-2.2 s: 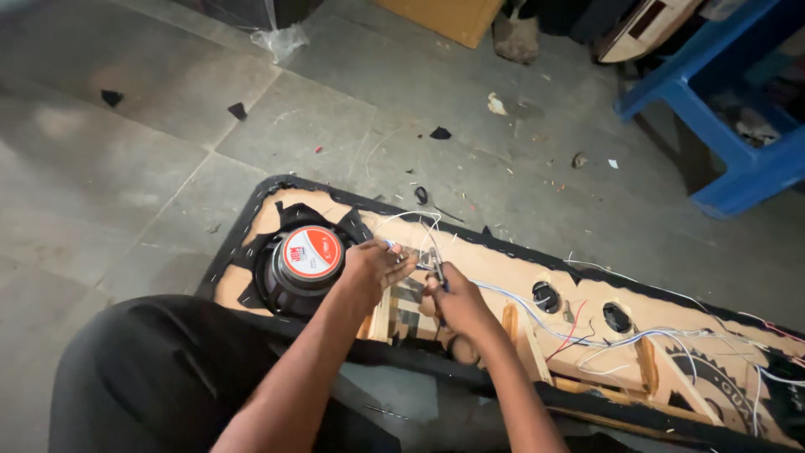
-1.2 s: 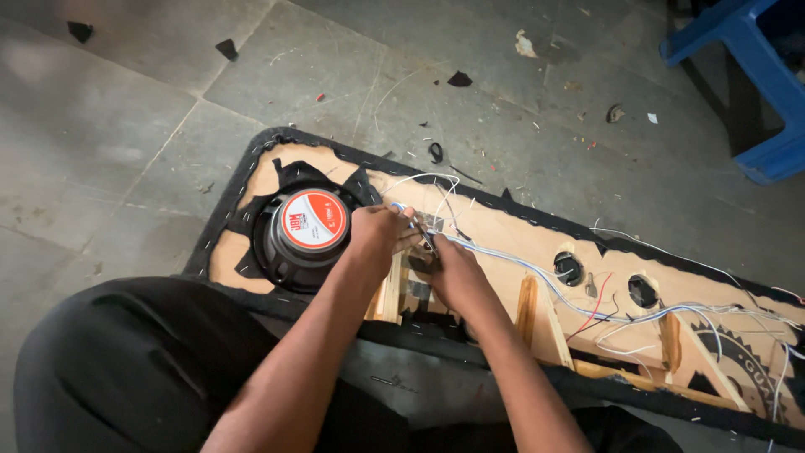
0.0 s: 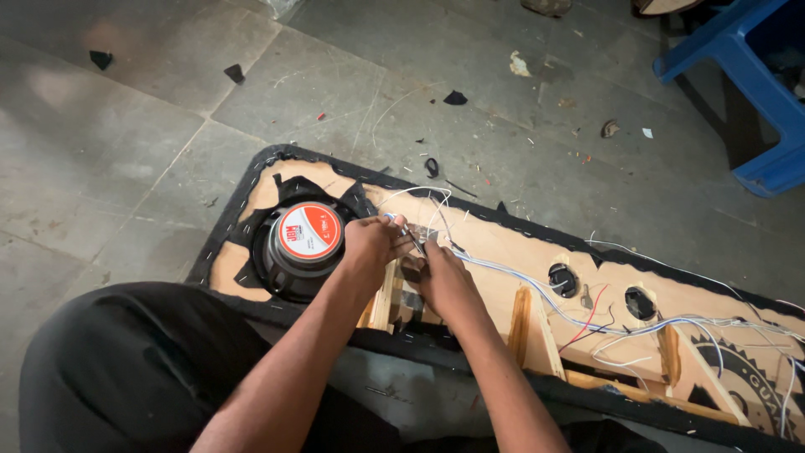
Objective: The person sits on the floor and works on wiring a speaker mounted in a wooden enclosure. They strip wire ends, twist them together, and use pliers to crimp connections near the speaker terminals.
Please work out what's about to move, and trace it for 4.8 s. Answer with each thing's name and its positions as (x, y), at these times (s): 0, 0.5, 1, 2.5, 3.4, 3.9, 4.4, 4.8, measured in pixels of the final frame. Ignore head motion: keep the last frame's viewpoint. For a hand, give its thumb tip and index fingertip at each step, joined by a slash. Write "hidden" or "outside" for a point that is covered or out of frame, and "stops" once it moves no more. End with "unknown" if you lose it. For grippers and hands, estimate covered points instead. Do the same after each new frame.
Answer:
blue-handled pliers: (418, 245) (419, 247) (422, 246) (441, 242) (430, 256) stops
left hand: (392, 223)/(395, 220) (398, 224)/(398, 222) (392, 225)/(400, 224) (396, 209)/(410, 227) (409, 231)/(409, 233) (410, 228)/(412, 232) stops
right hand: (420, 271)/(425, 252) (412, 271)/(423, 252) (426, 275)/(425, 243) (430, 259)/(441, 240) (435, 276)/(435, 266) (430, 280)/(432, 266) (425, 273)/(432, 266) (422, 269)/(431, 255)

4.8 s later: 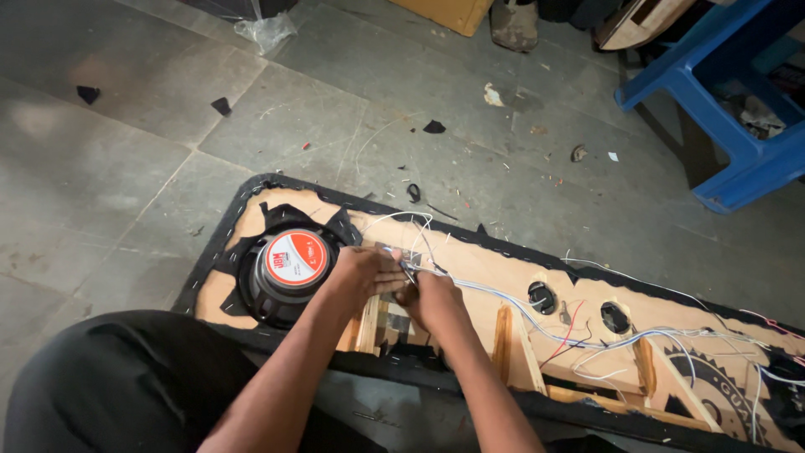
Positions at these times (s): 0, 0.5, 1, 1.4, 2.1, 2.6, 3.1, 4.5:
blue-handled pliers: (411, 274) (409, 273) (406, 275) (423, 277) (425, 265) (428, 262) (420, 282) (407, 245)
left hand: (394, 252)/(396, 259) (383, 250)/(393, 259) (385, 253)/(392, 262) (387, 258)/(395, 264) (402, 259)/(399, 273) (406, 269)/(403, 267) (390, 268)/(400, 261) (385, 249)/(382, 247)
right hand: (402, 291)/(411, 276) (405, 289)/(411, 280) (403, 293)/(412, 288) (410, 272)/(406, 273) (407, 272)/(414, 274) (413, 269)/(420, 272) (408, 265)/(403, 274) (395, 242)/(402, 235)

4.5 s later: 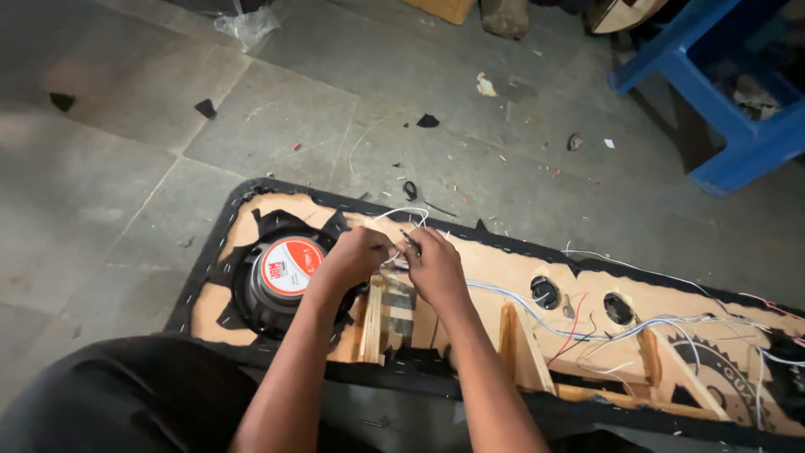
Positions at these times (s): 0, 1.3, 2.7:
blue-handled pliers: (414, 247) (417, 259) (405, 266)
right hand: (401, 244)/(408, 237) (404, 265)/(413, 251) (396, 281)/(408, 265)

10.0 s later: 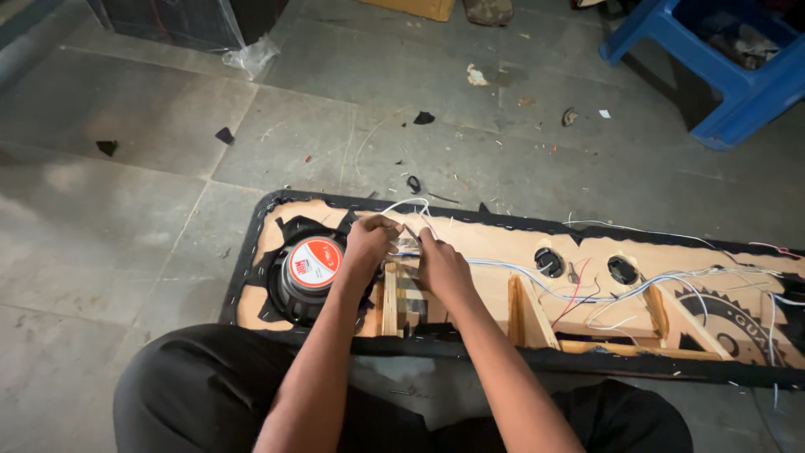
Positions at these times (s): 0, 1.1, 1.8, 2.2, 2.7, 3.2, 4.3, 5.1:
blue-handled pliers: (416, 240) (414, 251) (421, 250) (424, 249) (418, 242) (446, 218) (416, 242) (407, 252)
left hand: (401, 228)/(399, 230) (416, 244)/(388, 242) (407, 240)/(383, 240) (398, 229)/(397, 223) (401, 225)/(398, 226) (404, 230)/(401, 232) (402, 233)/(402, 232) (411, 241)/(389, 240)
right hand: (423, 263)/(427, 240) (409, 266)/(427, 251) (422, 256)/(433, 246) (429, 264)/(434, 252) (422, 241)/(429, 235) (433, 222)/(442, 197) (423, 255)/(423, 239) (410, 254)/(414, 251)

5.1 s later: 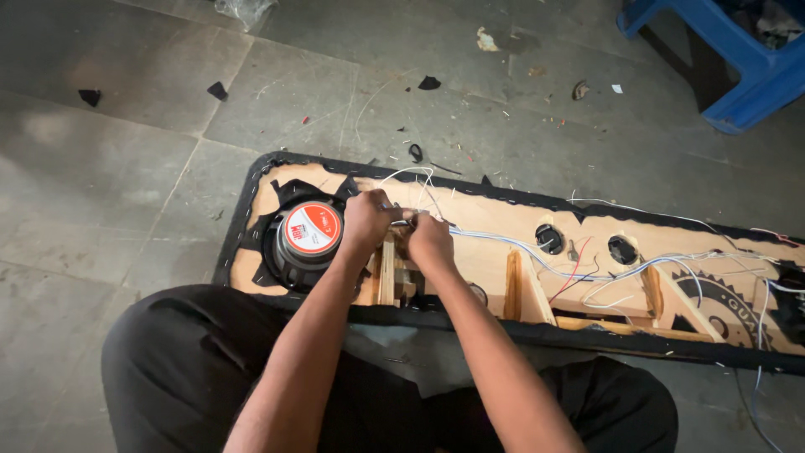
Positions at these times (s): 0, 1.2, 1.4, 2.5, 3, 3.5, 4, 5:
blue-handled pliers: (405, 224) (411, 202) (412, 206) (426, 248) stops
left hand: (409, 213)/(386, 211) (402, 194)/(401, 192) (403, 196)/(402, 194) (400, 198)/(405, 195) (408, 208)/(407, 204) (391, 197)/(384, 186) (391, 195)/(374, 188) (405, 207)/(400, 201)
right hand: (408, 226)/(412, 223) (414, 226)/(421, 201) (416, 219)/(420, 208) (427, 200)/(429, 198) (414, 204)/(414, 202) (413, 225)/(406, 224) (393, 224)/(408, 214) (411, 207)/(410, 206)

